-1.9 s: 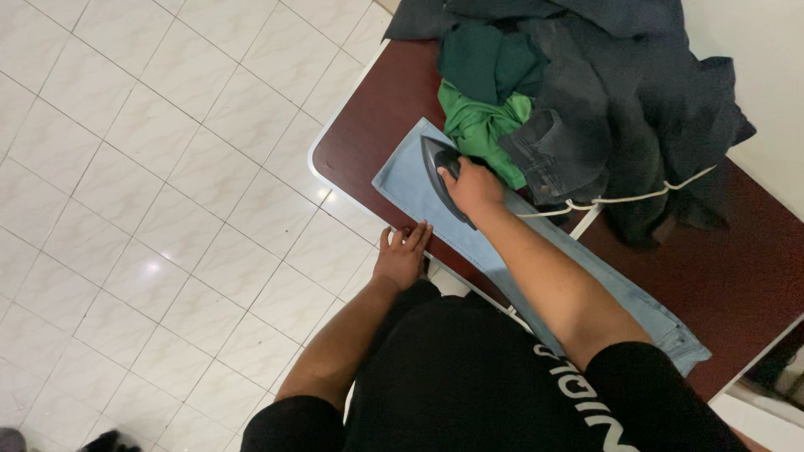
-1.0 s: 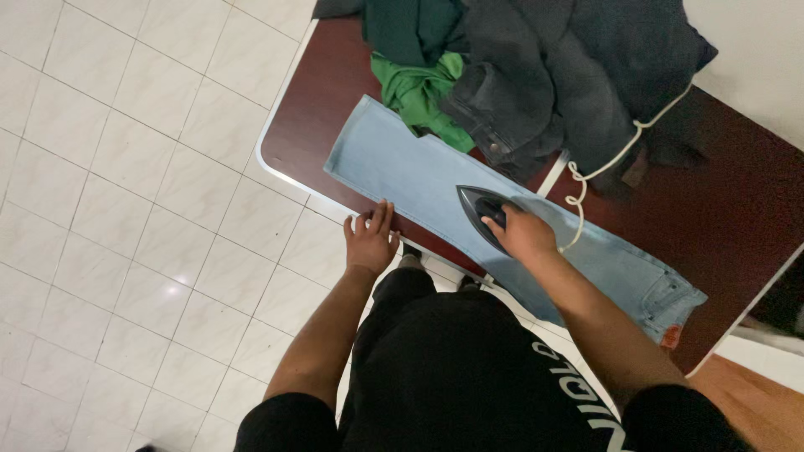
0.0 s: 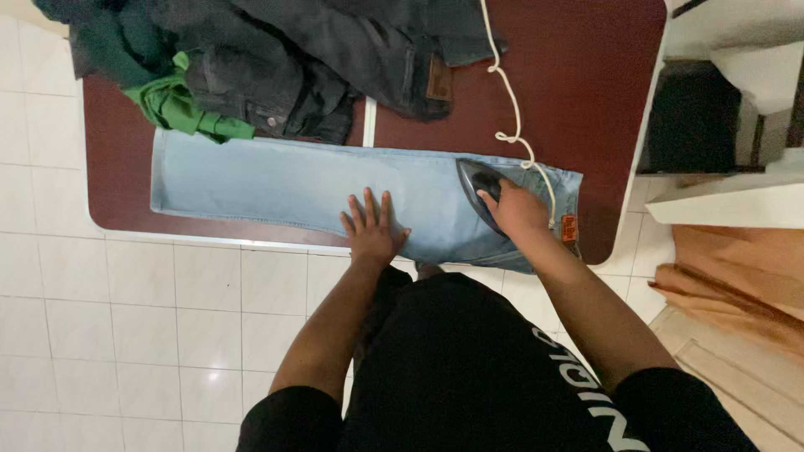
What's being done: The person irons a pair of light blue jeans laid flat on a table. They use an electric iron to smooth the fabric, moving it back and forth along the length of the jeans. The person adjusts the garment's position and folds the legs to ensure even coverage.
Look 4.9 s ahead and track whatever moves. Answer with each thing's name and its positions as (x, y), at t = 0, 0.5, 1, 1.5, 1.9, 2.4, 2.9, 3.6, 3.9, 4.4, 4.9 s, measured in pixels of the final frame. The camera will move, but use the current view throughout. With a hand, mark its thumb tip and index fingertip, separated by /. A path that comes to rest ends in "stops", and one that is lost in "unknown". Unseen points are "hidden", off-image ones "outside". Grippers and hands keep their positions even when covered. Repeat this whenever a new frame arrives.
dark electric iron: (484, 188) (548, 197) (544, 201) (549, 162) (573, 68) (564, 38) (557, 49) (555, 62) (540, 69) stops
left hand: (409, 231)/(385, 193) (418, 233)/(396, 192) (432, 232)/(393, 173) (431, 234)/(392, 169) (430, 234)/(390, 168) (429, 232)/(389, 167) (429, 233)/(389, 169) (428, 235)/(389, 170) (426, 236)/(387, 171) (406, 211)/(381, 170) (344, 184)/(339, 143)
right hand: (480, 192)/(503, 186) (533, 203)/(556, 196) (534, 218)/(538, 203) (541, 191)/(555, 181) (549, 118)/(554, 118) (537, 83)/(553, 84) (531, 89)/(542, 91) (530, 112)/(543, 101) (526, 146)/(540, 131) (525, 205)/(532, 184) (533, 192)/(538, 166)

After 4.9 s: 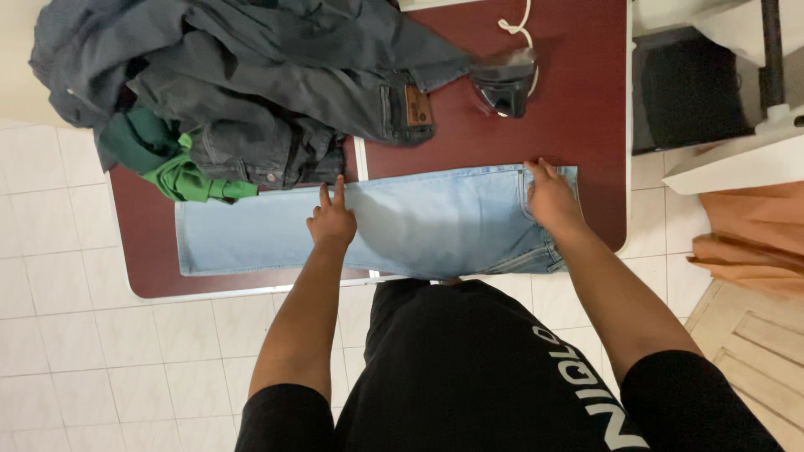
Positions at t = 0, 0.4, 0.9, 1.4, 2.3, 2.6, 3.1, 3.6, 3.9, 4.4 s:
light blue jeans: (402, 223) (406, 228) (401, 228) (398, 226) (392, 216) (395, 198) (379, 161) (384, 151) (383, 148) (393, 161)
left hand: (350, 215)/(338, 178) (345, 215)/(334, 199) (351, 208)/(334, 199) (329, 205)/(326, 200) (292, 193)/(290, 182) (273, 172)/(270, 161) (236, 110)/(233, 96) (309, 133)/(307, 99) (356, 191)/(357, 170) (426, 271)/(409, 261)
right hand: (531, 186)/(529, 160) (529, 187)/(527, 172) (523, 186)/(524, 176) (470, 191)/(474, 169) (467, 174)/(467, 168) (464, 157)/(463, 149) (458, 117)/(460, 108) (445, 132)/(446, 114) (447, 166)/(452, 136) (472, 237)/(470, 218)

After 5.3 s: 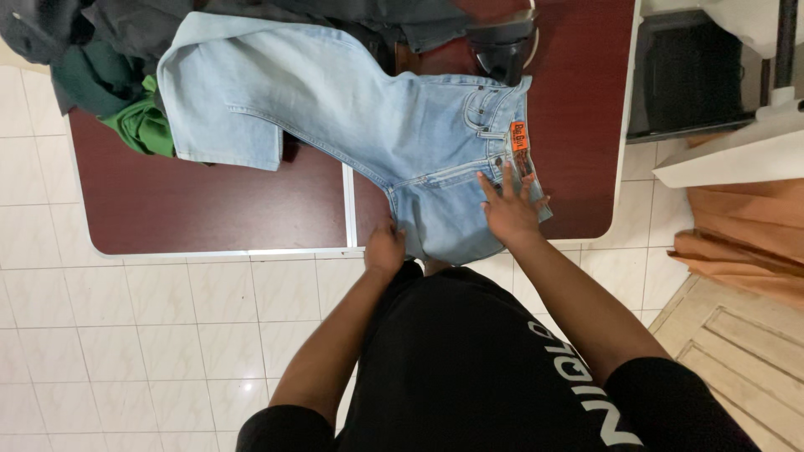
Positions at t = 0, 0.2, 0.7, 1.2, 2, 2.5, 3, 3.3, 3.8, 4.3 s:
light blue jeans: (383, 126) (391, 124) (404, 117) (409, 121) (407, 111) (403, 114) (401, 115) stops
left hand: (404, 230)/(394, 227) (405, 205)/(395, 201) (420, 185)/(413, 181) (423, 198)/(425, 191) (399, 219)/(407, 221) (401, 225)/(406, 228) (406, 228)/(408, 231) (411, 226)/(411, 230) (413, 218)/(400, 209) (401, 212)/(397, 198)
right hand: (481, 204)/(479, 176) (488, 199)/(488, 172) (468, 185)/(459, 165) (447, 174)/(442, 175) (467, 153)/(457, 145) (434, 204)/(428, 195) (434, 210)/(436, 209) (427, 194)/(429, 200) (421, 202)/(420, 194) (425, 192)/(428, 180)

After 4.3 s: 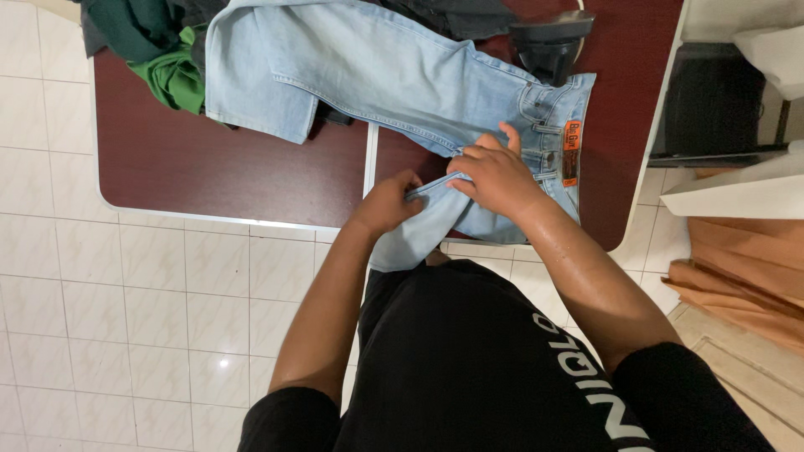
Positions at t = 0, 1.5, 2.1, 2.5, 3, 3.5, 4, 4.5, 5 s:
light blue jeans: (436, 113) (427, 111) (397, 111) (399, 112) (397, 107) (403, 109) (417, 117) (412, 125) (422, 131)
left hand: (422, 205)/(418, 190) (367, 229)/(377, 227) (321, 195)/(316, 187) (306, 188)/(303, 175) (281, 162)/(285, 150) (230, 156)/(239, 152) (198, 173)/(191, 170) (280, 213)/(274, 190) (259, 202)/(267, 194)
right hand: (450, 187)/(454, 176) (436, 154)/(437, 148) (344, 178)/(348, 153) (337, 176)/(342, 174) (350, 159)/(356, 156) (369, 163)/(373, 155) (391, 168)/(403, 169) (358, 208)/(361, 198) (386, 213)/(385, 200)

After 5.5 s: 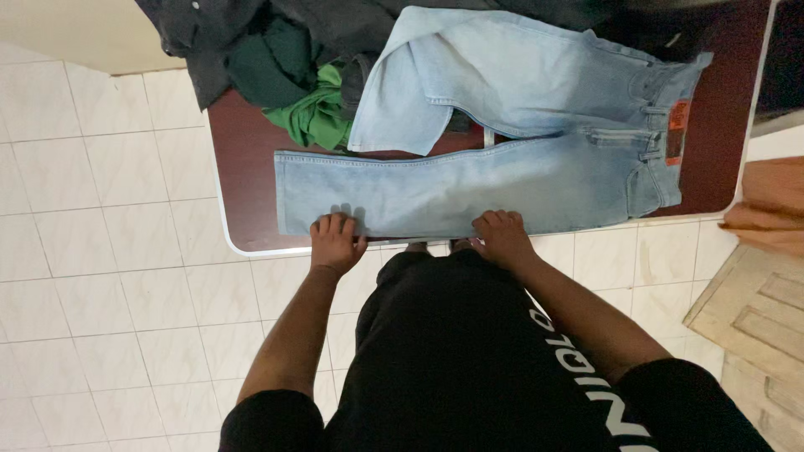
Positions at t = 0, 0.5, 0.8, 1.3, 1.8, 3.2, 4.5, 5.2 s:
left hand: (362, 239)/(352, 222) (378, 197)/(354, 169) (368, 186)/(333, 159) (412, 209)/(393, 174) (500, 218)/(487, 181) (575, 215)/(568, 176) (584, 185)/(584, 141) (582, 145)/(562, 149)
right hand: (476, 242)/(478, 227) (530, 216)/(551, 190) (547, 211)/(579, 185) (565, 203)/(601, 178) (632, 183)/(665, 160) (655, 159)/(659, 158) (660, 137)/(663, 128) (676, 121)/(674, 122)

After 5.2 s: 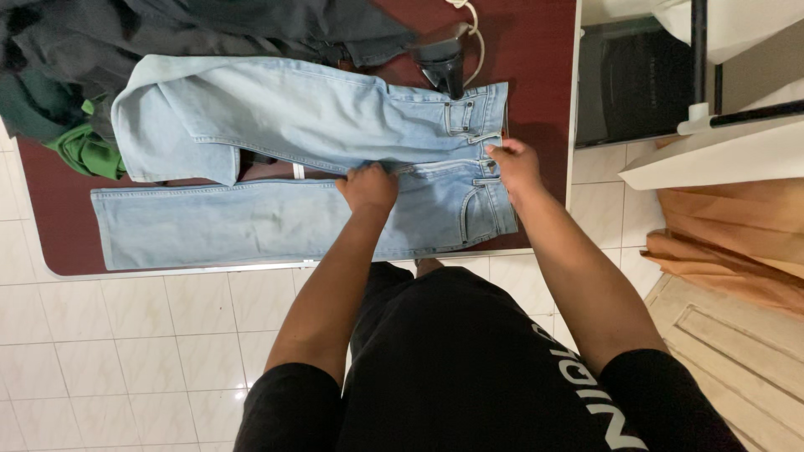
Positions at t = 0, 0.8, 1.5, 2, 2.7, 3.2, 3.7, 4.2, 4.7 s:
left hand: (395, 175)/(381, 179) (398, 182)/(392, 177) (386, 161)/(387, 154) (388, 160)/(389, 149) (410, 248)/(383, 196) (399, 245)/(374, 198) (330, 201)/(325, 172) (309, 181)/(312, 177) (320, 184)/(315, 177)
right hand: (487, 148)/(488, 149) (487, 148)/(487, 149) (491, 163)/(504, 151) (489, 195)/(506, 176) (493, 217)/(512, 196) (480, 210)/(502, 185) (382, 184)/(383, 150) (387, 138)/(392, 129) (359, 190)/(359, 178)

